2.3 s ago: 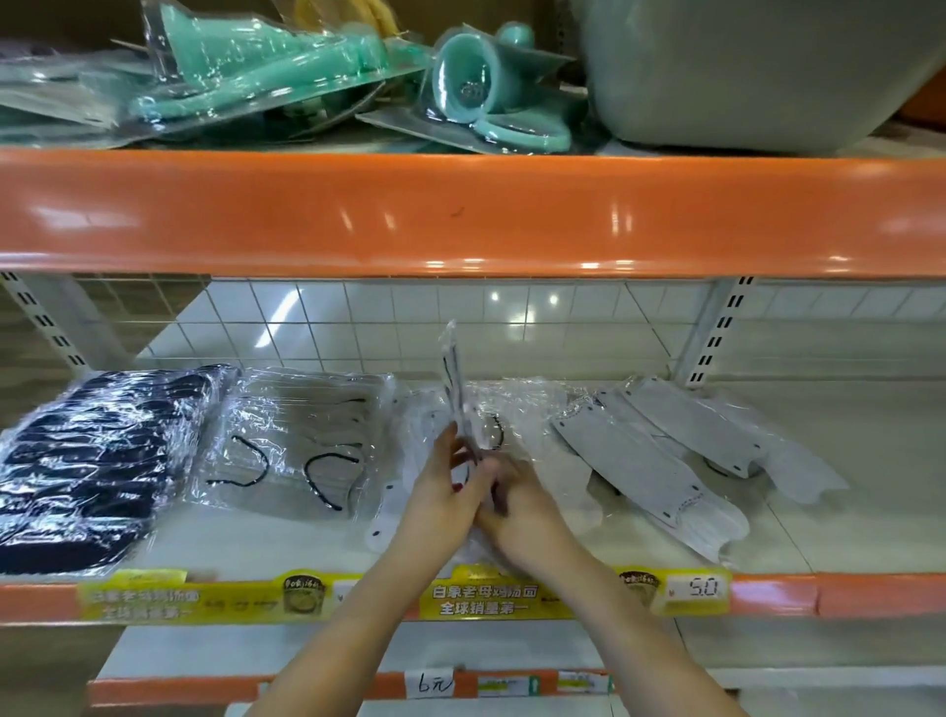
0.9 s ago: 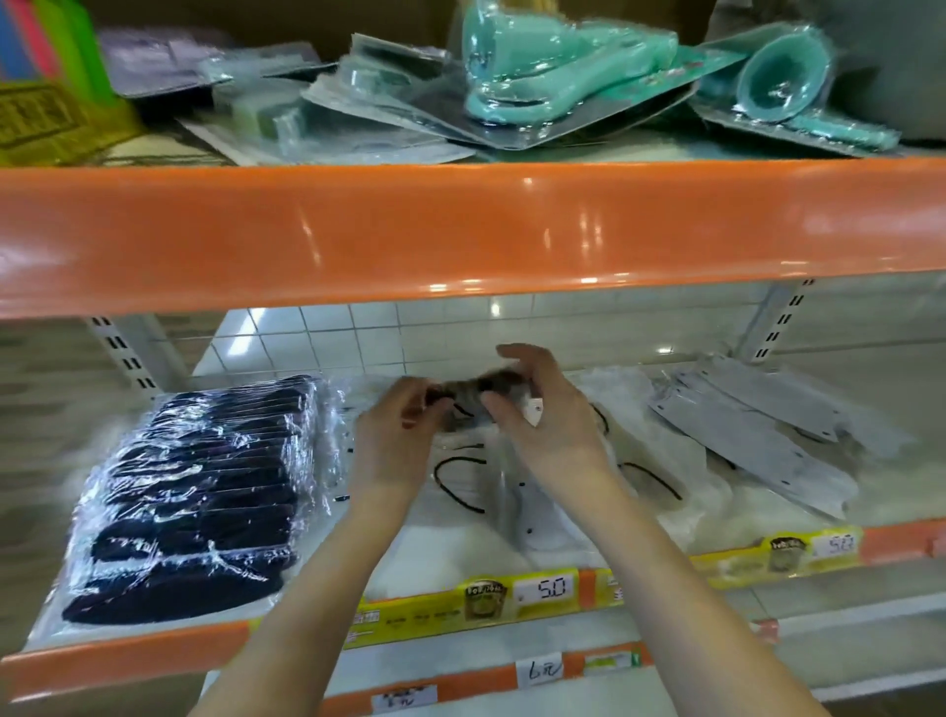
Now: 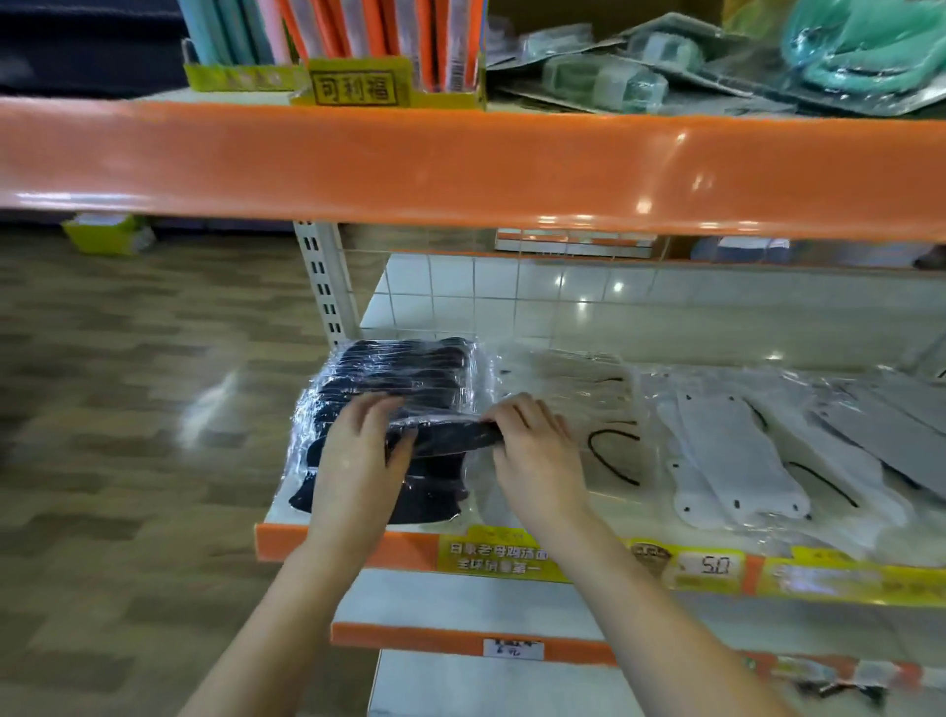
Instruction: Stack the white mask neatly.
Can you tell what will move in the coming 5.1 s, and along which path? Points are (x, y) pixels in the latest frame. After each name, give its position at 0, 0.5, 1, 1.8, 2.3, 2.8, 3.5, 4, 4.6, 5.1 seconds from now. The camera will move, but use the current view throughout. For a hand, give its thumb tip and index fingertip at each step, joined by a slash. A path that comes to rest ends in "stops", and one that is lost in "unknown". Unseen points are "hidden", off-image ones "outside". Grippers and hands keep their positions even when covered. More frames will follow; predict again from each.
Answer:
black wrapped mask: (440, 438) (395, 497) (391, 494) (359, 506) stops
beige wrapped mask with black ear loops: (735, 455) (735, 455) (735, 455) (735, 455) (735, 455) (800, 424) (846, 432) (945, 411) (827, 414) (650, 430)
left hand: (410, 430)/(396, 397) (334, 490)/(367, 476) (383, 490)/(383, 468) (501, 470)/(511, 459) (653, 490)/(663, 479) (736, 486)/(729, 483) (739, 508)/(749, 469) (887, 498)/(855, 453) (698, 442)/(701, 423) (592, 422)/(592, 416)
right hand: (506, 456)/(488, 424) (447, 506)/(416, 473) (408, 503)/(414, 496) (549, 465)/(536, 464) (699, 501)/(701, 478) (744, 479)/(768, 472) (821, 468)/(839, 472) (858, 461)/(839, 449) (821, 424)/(864, 383) (674, 446)/(651, 416)

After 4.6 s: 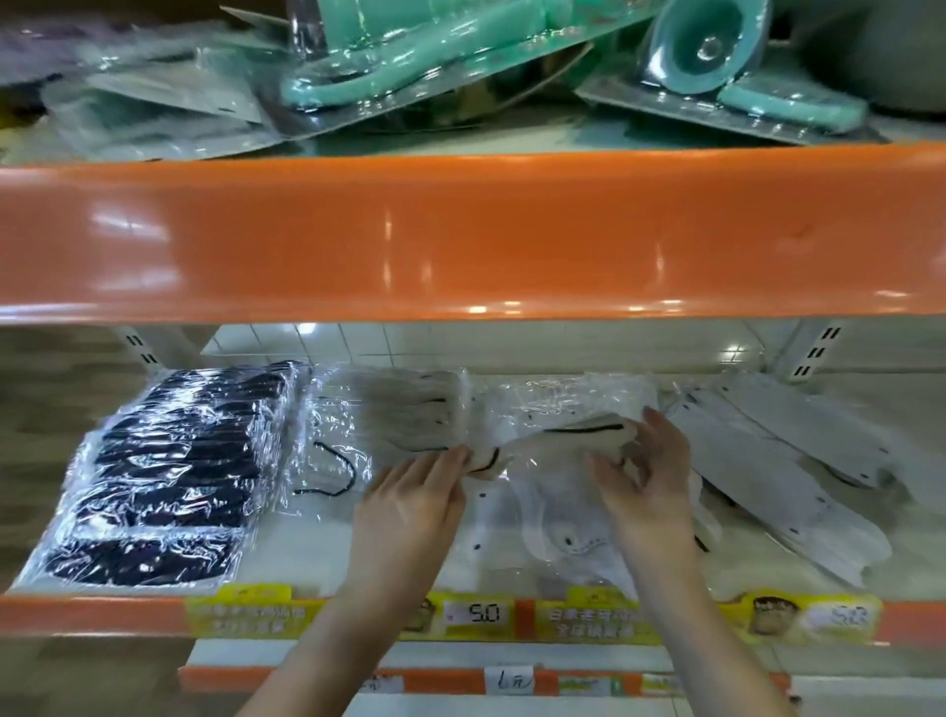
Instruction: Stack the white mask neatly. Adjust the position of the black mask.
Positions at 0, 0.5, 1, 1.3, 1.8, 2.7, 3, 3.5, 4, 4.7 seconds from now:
beige wrapped mask with black ear loops: (554, 451) (377, 475) (336, 499) (348, 504) (336, 480) (351, 473) (371, 491) stops
beige wrapped mask with black ear loops: hidden (622, 493) (622, 493) (622, 493) (622, 493) (622, 493) (622, 493) (622, 493) (598, 487) (486, 469)
left hand: (445, 483)/(463, 458) (341, 465)/(349, 455) (295, 513)/(331, 493) (323, 563)/(343, 522) (303, 537)/(341, 498) (367, 520)/(366, 501) (457, 524)/(465, 507) (582, 554)/(589, 548) (599, 514)/(600, 520) (409, 451)/(421, 422)
right hand: (586, 453)/(632, 405) (441, 483)/(424, 449) (399, 547)/(388, 503) (407, 566)/(407, 510) (408, 516)/(391, 496) (386, 523)/(390, 509) (497, 512)/(492, 504) (601, 567)/(633, 519) (625, 530)/(617, 531) (562, 506)/(538, 488)

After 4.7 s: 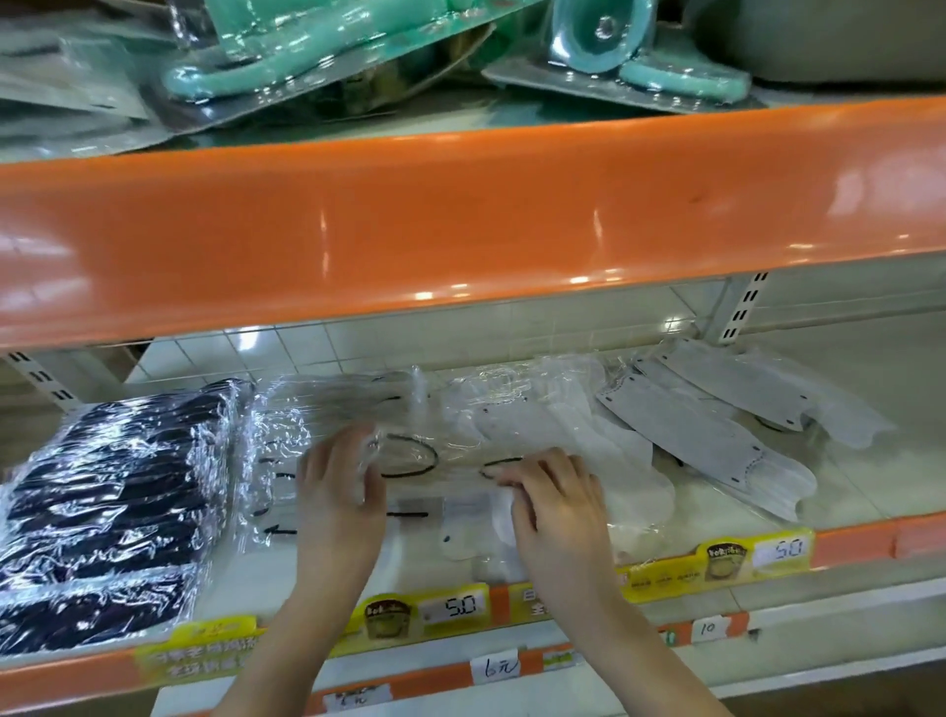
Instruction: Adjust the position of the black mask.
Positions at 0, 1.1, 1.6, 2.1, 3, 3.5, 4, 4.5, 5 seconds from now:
beige wrapped mask with black ear loops: (448, 463) (328, 504) (329, 490) (318, 504) stops
black wrapped mask with grey back: hidden (538, 459) (538, 459) (538, 459) (545, 459) (557, 458) (453, 464) (295, 530) (44, 591)
left hand: (367, 456)/(376, 425) (307, 548)/(326, 538) (322, 527)/(326, 523) (407, 479)/(418, 465) (516, 497)/(516, 481) (517, 459)/(471, 409) (374, 465)/(376, 452) (256, 532)/(238, 507) (43, 584)/(78, 559)
right hand: (526, 489)/(501, 475) (356, 539)/(371, 518) (366, 535)/(372, 509) (458, 491)/(449, 482) (586, 517)/(571, 470) (604, 475)/(604, 450) (547, 455)/(527, 433) (390, 541)/(358, 511) (159, 568)/(138, 550)

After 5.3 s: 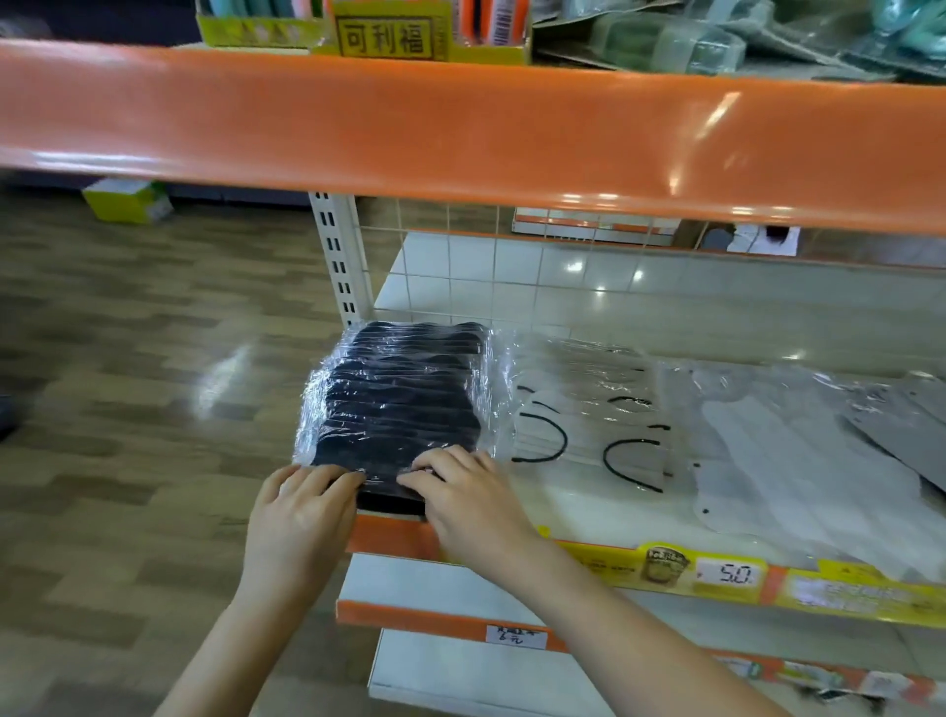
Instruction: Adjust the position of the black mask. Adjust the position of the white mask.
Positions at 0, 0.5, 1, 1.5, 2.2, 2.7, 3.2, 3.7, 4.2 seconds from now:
black wrapped mask with grey back: (384, 491) (379, 478) (392, 459) (395, 479) stops
white wrapped mask: (783, 470) (783, 470) (783, 470) (783, 470) (783, 470) (783, 470) (783, 470) (783, 470) (796, 451)
left hand: (340, 483)/(350, 480) (355, 479)/(346, 480) (370, 489)/(360, 463) (361, 451)/(361, 426) (396, 400)/(384, 357) (409, 386)/(393, 374) (567, 429)/(559, 416) (741, 483)/(736, 479) (790, 498)/(768, 483)
right hand: (438, 495)/(406, 481) (401, 506)/(411, 479) (409, 498)/(417, 475) (418, 477)/(413, 450) (403, 421)/(427, 371) (423, 406)/(427, 381) (597, 450)/(590, 437) (753, 499)/(770, 485) (797, 526)/(834, 476)

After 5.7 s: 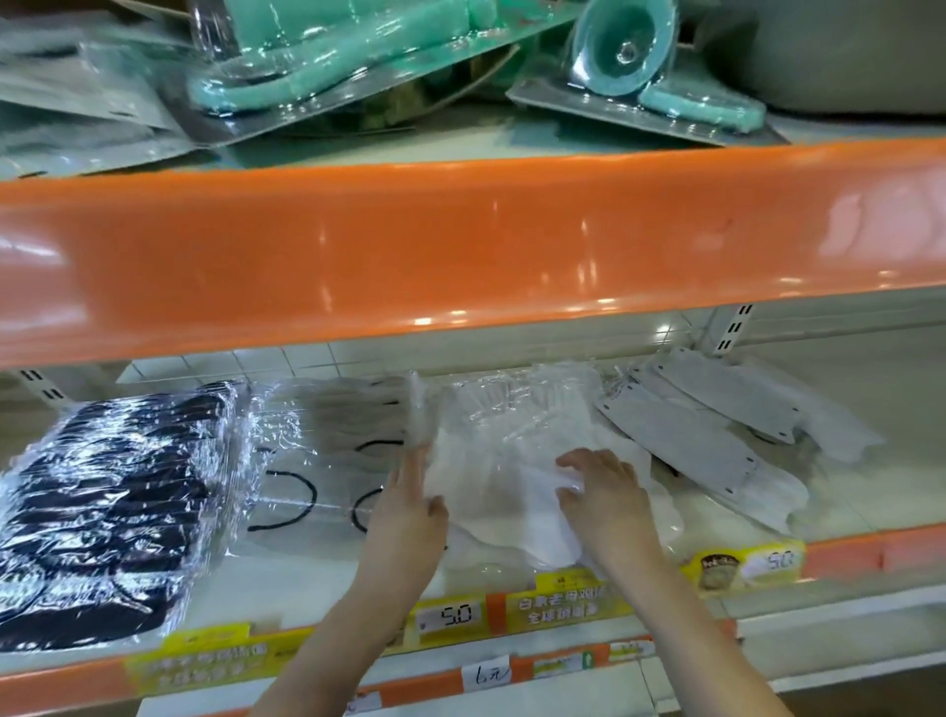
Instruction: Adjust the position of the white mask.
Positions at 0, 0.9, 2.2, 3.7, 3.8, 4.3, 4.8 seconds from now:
black wrapped mask with grey back: (680, 441) (664, 434) (624, 399) (185, 511) (136, 539) (112, 597) (132, 606)
left hand: (431, 500)/(434, 442) (623, 502)/(613, 468) (584, 434)/(560, 416) (79, 555)/(113, 524) (16, 568)/(57, 545) (44, 643)/(60, 615) (58, 582)/(85, 569)
right hand: (566, 483)/(558, 456) (666, 460)/(709, 422) (656, 428)/(641, 420) (239, 538)/(204, 512) (182, 558)/(148, 534) (72, 639)/(101, 622) (102, 604)/(102, 601)

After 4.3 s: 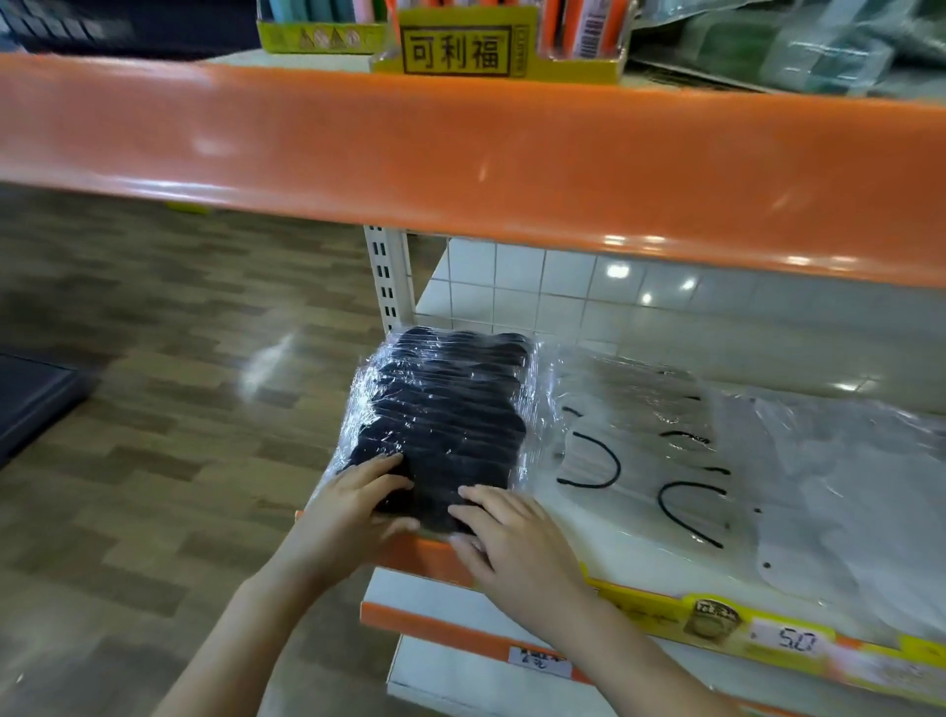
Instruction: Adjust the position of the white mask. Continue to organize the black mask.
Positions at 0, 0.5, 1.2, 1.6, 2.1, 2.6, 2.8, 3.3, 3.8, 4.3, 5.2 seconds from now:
black wrapped mask with grey back: (429, 495) (449, 509) (403, 510) stops
beige wrapped mask with black ear loops: outside outside outside outside outside outside outside outside (912, 511) (650, 496) (637, 485)
left hand: (420, 517)/(405, 497) (435, 472)/(437, 467) (755, 517)/(753, 509) outside/(941, 547) outside outside outside outside (869, 501)/(913, 496) (606, 485)/(624, 477) (633, 533)/(636, 502)
right hand: (455, 524)/(451, 516) (484, 504)/(469, 500) (808, 526)/(783, 508) outside outside outside outside outside outside (688, 569)/(684, 522) (721, 464)/(726, 429)

